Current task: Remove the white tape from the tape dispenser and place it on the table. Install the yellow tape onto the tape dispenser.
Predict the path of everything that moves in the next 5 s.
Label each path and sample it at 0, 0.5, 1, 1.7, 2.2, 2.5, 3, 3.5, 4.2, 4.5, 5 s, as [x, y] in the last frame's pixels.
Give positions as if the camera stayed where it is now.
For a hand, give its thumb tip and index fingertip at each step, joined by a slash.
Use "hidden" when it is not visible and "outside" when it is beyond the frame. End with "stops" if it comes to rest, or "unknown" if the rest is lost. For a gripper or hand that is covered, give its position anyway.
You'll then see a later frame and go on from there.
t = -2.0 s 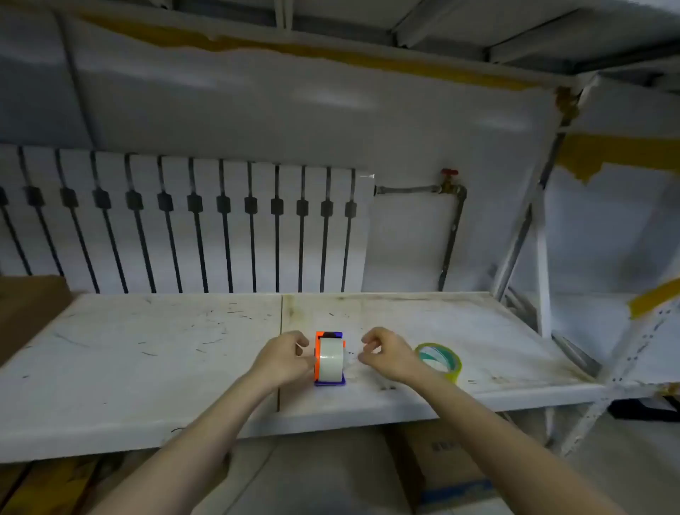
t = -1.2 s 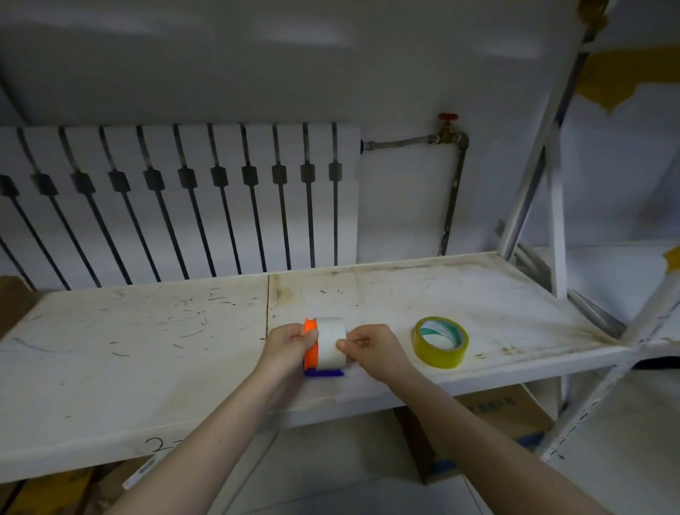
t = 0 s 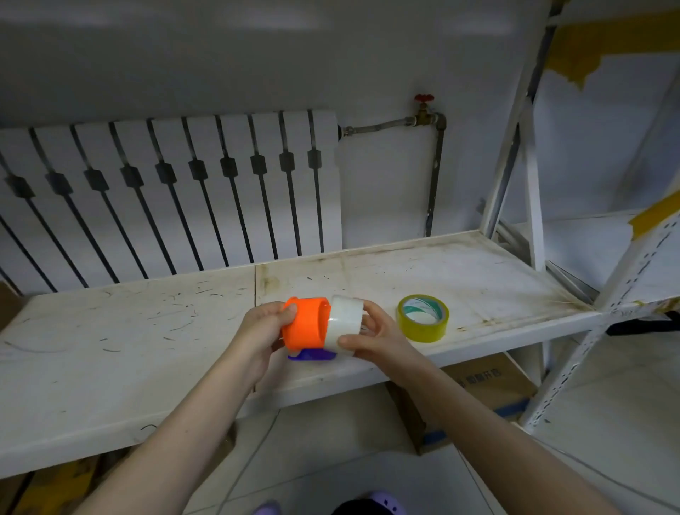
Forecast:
orange and blue tape dispenser: [307, 328] [319, 332] [323, 333] [322, 334] [317, 334] [315, 314] [303, 322] [303, 317] [303, 308] [305, 313] [306, 327]
white tape roll: [345, 325] [420, 277] [468, 293] [460, 299] stops
yellow tape roll: [423, 317] [423, 317] [423, 317] [419, 319] [423, 318] [423, 318] [418, 320] [359, 311] [342, 320] [342, 321] [331, 333]
left hand: [297, 306]/[296, 305] [312, 328]/[313, 326] [321, 326]/[315, 329] [312, 333]/[313, 336] [307, 328]/[307, 324] [297, 310]/[296, 303] [292, 314]/[292, 308] [293, 315]/[293, 306] [295, 326]/[297, 312] [295, 332]/[299, 322] [295, 334]/[298, 320]
right hand: [334, 342]/[346, 303] [401, 277]/[430, 267] [451, 298]/[482, 281] [397, 328]/[419, 293] [361, 323]/[378, 283] [338, 346]/[359, 297] [403, 337]/[417, 294] [361, 331]/[363, 289] [344, 349]/[344, 289] [342, 350]/[344, 293] [335, 351]/[335, 305]

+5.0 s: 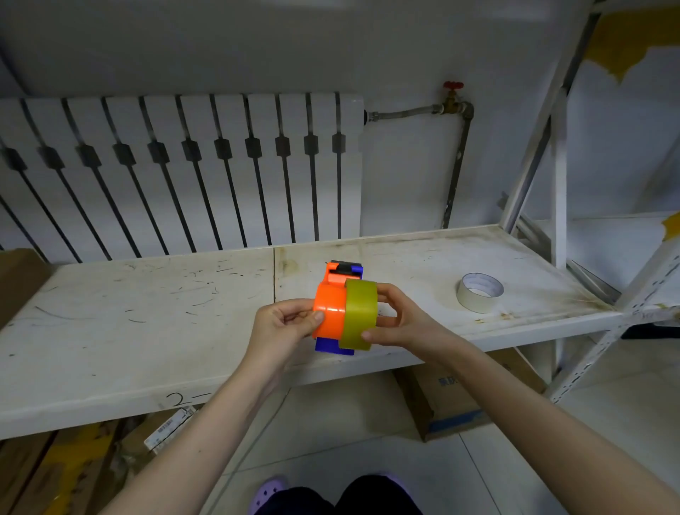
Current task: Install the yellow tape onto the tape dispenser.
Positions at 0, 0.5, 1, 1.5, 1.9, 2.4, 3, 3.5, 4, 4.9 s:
orange and blue tape dispenser: [333, 308] [326, 328] [337, 338] [338, 337] [339, 337] [338, 334] [340, 331] [341, 331] [341, 334] [340, 337]
yellow tape roll: [360, 314] [346, 321] [334, 331] [329, 338] [332, 337] [335, 336] [332, 336] [333, 333] [327, 339] [328, 334]
left hand: [322, 314]/[325, 301] [330, 311]/[333, 305] [329, 312]/[329, 319] [322, 328]/[322, 328] [329, 328]/[328, 327] [326, 323]/[327, 324] [322, 323]/[323, 327] [323, 337]/[326, 330] [325, 324]/[326, 323] [313, 340]/[320, 334]
right hand: [360, 332]/[361, 288] [350, 322]/[342, 305] [334, 363]/[339, 299] [337, 358]/[332, 321] [330, 322]/[334, 300] [329, 363]/[332, 314] [333, 354]/[342, 305] [339, 311]/[337, 297] [335, 322]/[331, 306] [329, 317]/[322, 299]

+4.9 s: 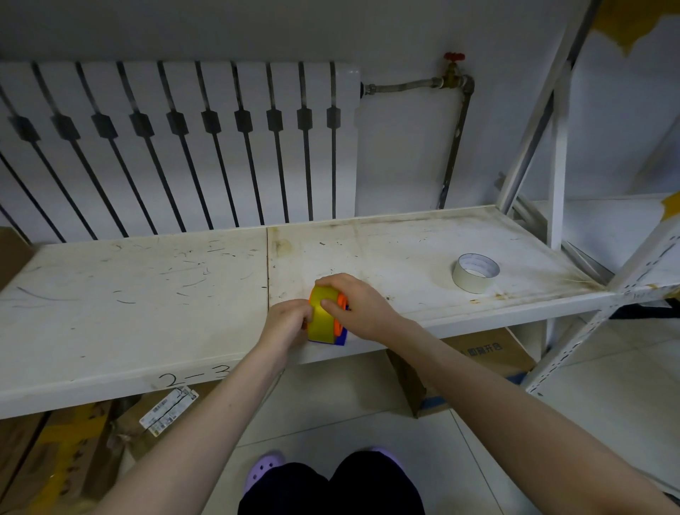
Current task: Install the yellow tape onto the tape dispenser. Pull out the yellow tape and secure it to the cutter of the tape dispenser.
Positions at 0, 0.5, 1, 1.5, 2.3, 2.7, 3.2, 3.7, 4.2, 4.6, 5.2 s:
orange and blue tape dispenser: [336, 317] [336, 317] [330, 317] [318, 308] [298, 309] [288, 309] [281, 315] [307, 332] [308, 328] [297, 333] [281, 321]
yellow tape roll: [323, 314] [323, 315] [322, 314] [323, 306] [304, 303] [284, 297] [274, 306] [289, 324] [291, 320] [284, 317] [262, 314]
left hand: [308, 321]/[315, 315] [309, 318]/[307, 318] [324, 337]/[325, 316] [324, 322]/[326, 321] [318, 313]/[310, 271] [293, 315]/[291, 273] [280, 325]/[270, 297] [278, 328]/[282, 295] [304, 321]/[284, 297] [308, 324]/[288, 296] [270, 314]/[261, 288]
right hand: [324, 297]/[317, 279] [323, 299]/[318, 279] [321, 296]/[316, 277] [322, 309]/[325, 313] [316, 282]/[312, 290] [331, 239]/[322, 249] [293, 256]/[299, 256] [326, 250]/[328, 253] [317, 256]/[325, 257] [266, 260]/[270, 260] [349, 289]/[355, 296]

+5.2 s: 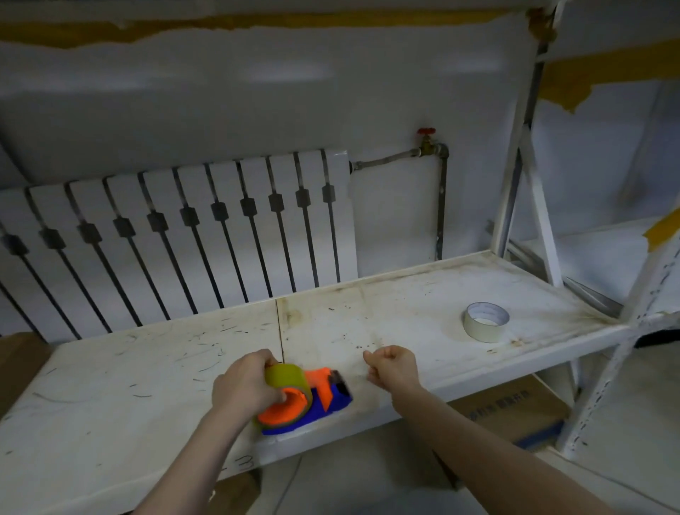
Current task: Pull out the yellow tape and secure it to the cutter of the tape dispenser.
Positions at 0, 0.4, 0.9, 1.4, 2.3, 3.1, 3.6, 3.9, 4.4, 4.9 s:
orange and blue tape dispenser: [303, 399] [320, 394] [320, 397] [318, 397] [296, 397] [316, 384] [317, 389] [322, 371] [338, 369] [340, 371]
yellow tape roll: [283, 395] [270, 392] [269, 393] [269, 393] [276, 398] [275, 385] [271, 383] [272, 386] hidden hidden
left hand: [291, 393]/[279, 367] [318, 371]/[326, 357] [312, 413]/[318, 405] [321, 391]/[322, 382] [315, 404]/[321, 378] [356, 376]/[332, 359] [354, 386]/[336, 363] [350, 370]/[334, 348] [360, 383]/[334, 358] [361, 386]/[334, 356]
right hand: [365, 356]/[373, 363] [358, 365]/[373, 364] [360, 378]/[371, 373] [358, 373]/[366, 371] [344, 349]/[341, 348] [356, 356]/[352, 354] [359, 350]/[360, 348] [351, 340]/[347, 340] [357, 339]/[360, 337] [357, 338]/[360, 338]

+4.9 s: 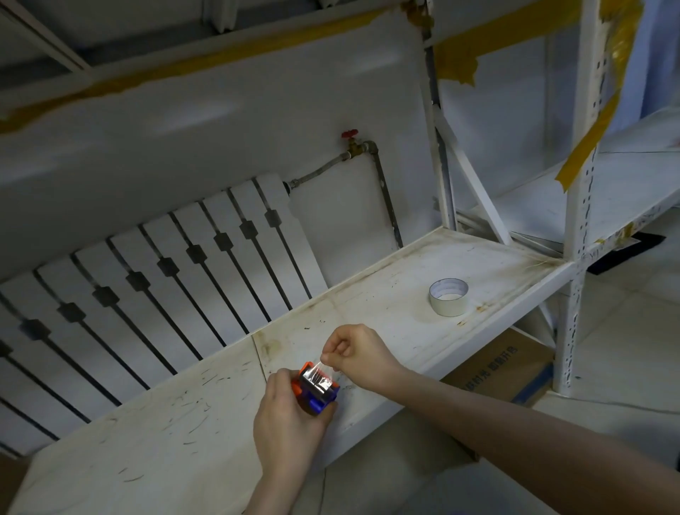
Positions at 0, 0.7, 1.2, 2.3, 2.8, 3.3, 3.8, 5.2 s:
orange and blue tape dispenser: [313, 392] [303, 407] [313, 390] [322, 401] [324, 396] [322, 398] [322, 399] [329, 394]
yellow tape roll: hidden [251, 442] hidden [275, 408] [277, 400] [282, 401] stops
left hand: [339, 400]/[304, 380] [329, 394]/[313, 380] [333, 396]/[311, 367] [351, 402]/[334, 360] [335, 400]/[330, 386] [324, 410]/[329, 382] [326, 416]/[329, 394] [349, 389]/[340, 368]
right hand: [322, 355]/[323, 354] [316, 358]/[310, 364] [325, 349]/[324, 352] [374, 349]/[372, 350] [371, 365]/[381, 372] [365, 368]/[379, 366] [370, 378]/[378, 373] [380, 359]/[382, 362]

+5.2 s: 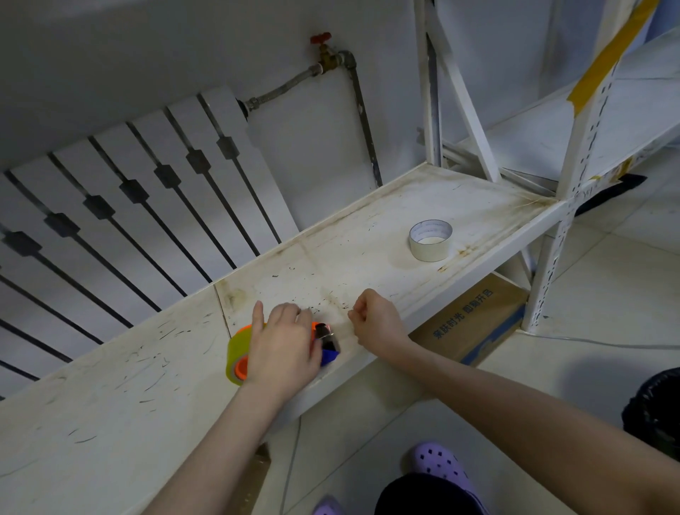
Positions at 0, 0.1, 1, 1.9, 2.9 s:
orange and blue tape dispenser: [295, 349] [289, 347] [298, 334] [277, 351] [264, 337]
yellow tape roll: [244, 356] [248, 355] hidden [280, 377] [280, 352]
left hand: [318, 343]/[308, 321] [341, 348]/[320, 323] [329, 334]/[294, 299] [295, 343]/[264, 308] [226, 303]/[214, 308]
right hand: [353, 310]/[356, 312] [356, 310]/[358, 314] [319, 270]/[325, 274] [279, 309]/[287, 325] [268, 388]/[281, 303]

